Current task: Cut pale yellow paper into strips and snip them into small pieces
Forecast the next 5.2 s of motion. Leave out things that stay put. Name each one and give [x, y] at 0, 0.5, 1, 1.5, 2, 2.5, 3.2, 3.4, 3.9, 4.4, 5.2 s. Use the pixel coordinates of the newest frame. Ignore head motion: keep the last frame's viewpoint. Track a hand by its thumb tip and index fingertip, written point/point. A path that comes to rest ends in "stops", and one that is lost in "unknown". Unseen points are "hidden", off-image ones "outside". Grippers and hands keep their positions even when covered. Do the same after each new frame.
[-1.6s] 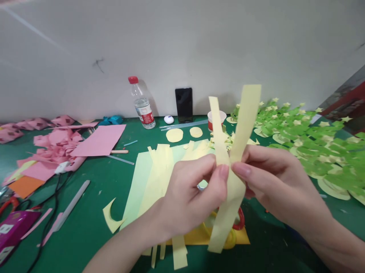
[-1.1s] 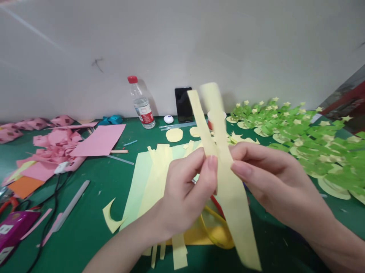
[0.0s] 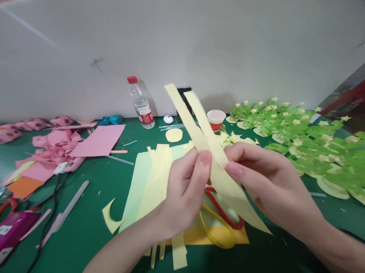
pale yellow paper strip, split lengthwise: [218, 165] [223, 159] [224, 178] [223, 160] [218, 162] [230, 175] [228, 168] [228, 168] [226, 168] [222, 164] [219, 164]
left hand: [211, 148]/[209, 181] [218, 161]/[205, 193] [216, 158]/[206, 193] [224, 163]/[211, 197] [203, 149]/[204, 181] [219, 162]/[207, 191] [222, 164]/[208, 193] [222, 164]/[210, 189] [216, 156]/[204, 184] [213, 155]/[205, 183] [229, 166]/[206, 206]
right hand: [216, 165]/[231, 181] [220, 161]/[237, 182] [225, 157]/[240, 178] [218, 160]/[235, 184] [220, 162]/[236, 185] [229, 152]/[248, 180] [230, 150]/[236, 176] [229, 151]/[232, 175] [222, 153]/[236, 179] [222, 150]/[235, 178] [210, 159]/[235, 187]

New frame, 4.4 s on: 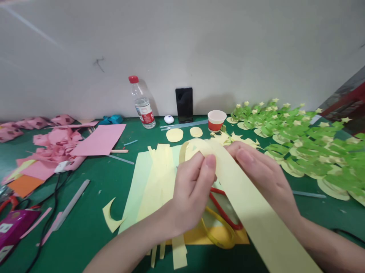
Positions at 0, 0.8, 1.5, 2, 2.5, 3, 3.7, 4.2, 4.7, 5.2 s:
pale yellow paper strip, split lengthwise: [224, 164] [221, 163] [223, 160] [222, 156] [218, 154] [220, 154] [219, 152] [216, 153] stops
left hand: [214, 155]/[206, 183] [231, 166]/[207, 206] [223, 164]/[211, 201] [222, 163]/[216, 197] [211, 155]/[212, 186] [218, 156]/[214, 185] [217, 160]/[208, 188] [212, 154]/[205, 180] [217, 159]/[211, 187] [216, 159]/[207, 186]
right hand: [223, 150]/[237, 178] [212, 159]/[236, 187] [223, 154]/[236, 179] [225, 152]/[239, 178] [222, 150]/[233, 174] [223, 150]/[226, 171] [222, 152]/[238, 175] [221, 153]/[231, 176] [223, 153]/[235, 176] [222, 153]/[239, 176]

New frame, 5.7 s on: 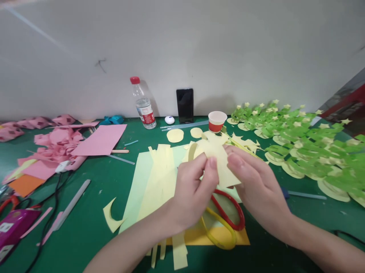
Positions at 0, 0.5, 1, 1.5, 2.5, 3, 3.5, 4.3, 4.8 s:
pale yellow paper strip, split lengthwise: [216, 150] [209, 149] [206, 148] [207, 147] [182, 257] [146, 199] [145, 197] [145, 194] hidden
wide pale yellow paper strip: [179, 242] [179, 242] [179, 242] [179, 242] [179, 242] [179, 242] [179, 242] [166, 223] [197, 243]
left hand: [215, 158]/[207, 187] [217, 157]/[212, 182] [211, 156]/[211, 180] [218, 155]/[218, 178] unknown
right hand: [221, 156]/[239, 181] [224, 156]/[237, 181] [226, 153]/[233, 176] [214, 156]/[212, 149] [187, 199]/[159, 203] [144, 141]/[145, 140] [162, 152]/[164, 147] [153, 152]/[156, 149] [221, 204]/[216, 224]

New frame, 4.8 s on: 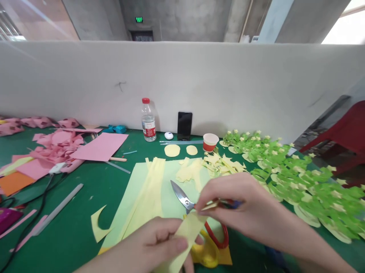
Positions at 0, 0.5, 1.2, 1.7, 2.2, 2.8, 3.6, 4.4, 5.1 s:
wide pale yellow paper strip: [184, 241] [208, 235] [206, 215] [205, 207] [217, 204] [214, 205] [206, 228] [198, 221] [187, 240]
left hand: [194, 238]/[199, 258] [179, 222]/[180, 203] [234, 216]/[239, 217] [224, 202]/[232, 211] [219, 194]/[225, 204] [218, 201]/[218, 207] [212, 199]/[219, 204] [216, 194]/[222, 201] [223, 210]/[223, 228]
right hand: [205, 205]/[200, 219] [227, 201]/[224, 217] [221, 200]/[221, 203] [218, 199]/[223, 199] [217, 196]/[225, 203] [220, 197]/[224, 204] [218, 195]/[222, 209] [222, 188]/[230, 198] [215, 207]/[228, 229]

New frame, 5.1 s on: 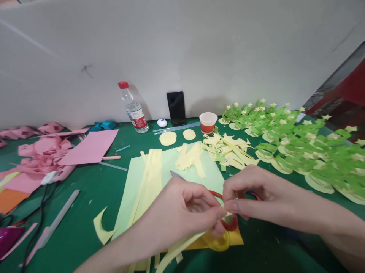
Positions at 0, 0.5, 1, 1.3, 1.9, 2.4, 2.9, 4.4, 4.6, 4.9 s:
wide pale yellow paper strip: [191, 239] [199, 203] [203, 207] [200, 212] [211, 199] [211, 199] [210, 196] [209, 203] [213, 209] [211, 204]
left hand: [229, 207]/[231, 229] [210, 201]/[209, 214] [211, 204]/[212, 225] [210, 205]/[205, 229] [212, 202]/[212, 219] [212, 212]/[206, 219] [213, 205]/[197, 211] [218, 215]/[209, 222] [219, 214]/[210, 226] [215, 210]/[207, 222]
right hand: [219, 203]/[238, 228] [254, 156]/[252, 164] [219, 206]/[217, 212] [224, 205]/[224, 211] [228, 186]/[229, 195] [238, 187]/[273, 211] [248, 183]/[288, 208] [245, 188]/[258, 204] unknown

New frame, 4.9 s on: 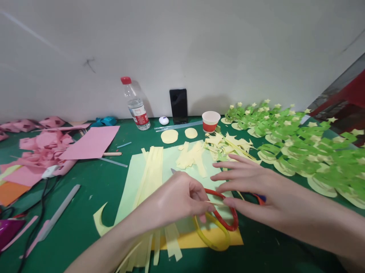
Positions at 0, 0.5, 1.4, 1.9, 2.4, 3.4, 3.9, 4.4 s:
wide pale yellow paper strip: [213, 203] [208, 219] [209, 203] [203, 206] [208, 213] [206, 202] [199, 193] [189, 187]
left hand: [217, 209]/[209, 222] [209, 221]/[198, 247] [204, 215]/[192, 225] [203, 204]/[191, 230] [210, 211]/[196, 237] [209, 207]/[199, 227] [199, 200]/[185, 221] [193, 193]/[181, 213]
right hand: [220, 199]/[214, 207] [213, 211]/[222, 232] [240, 192]/[241, 204] [213, 206]/[208, 213] [220, 216]/[223, 219] [216, 200]/[212, 211] [240, 183]/[241, 194] [262, 149]/[258, 152]

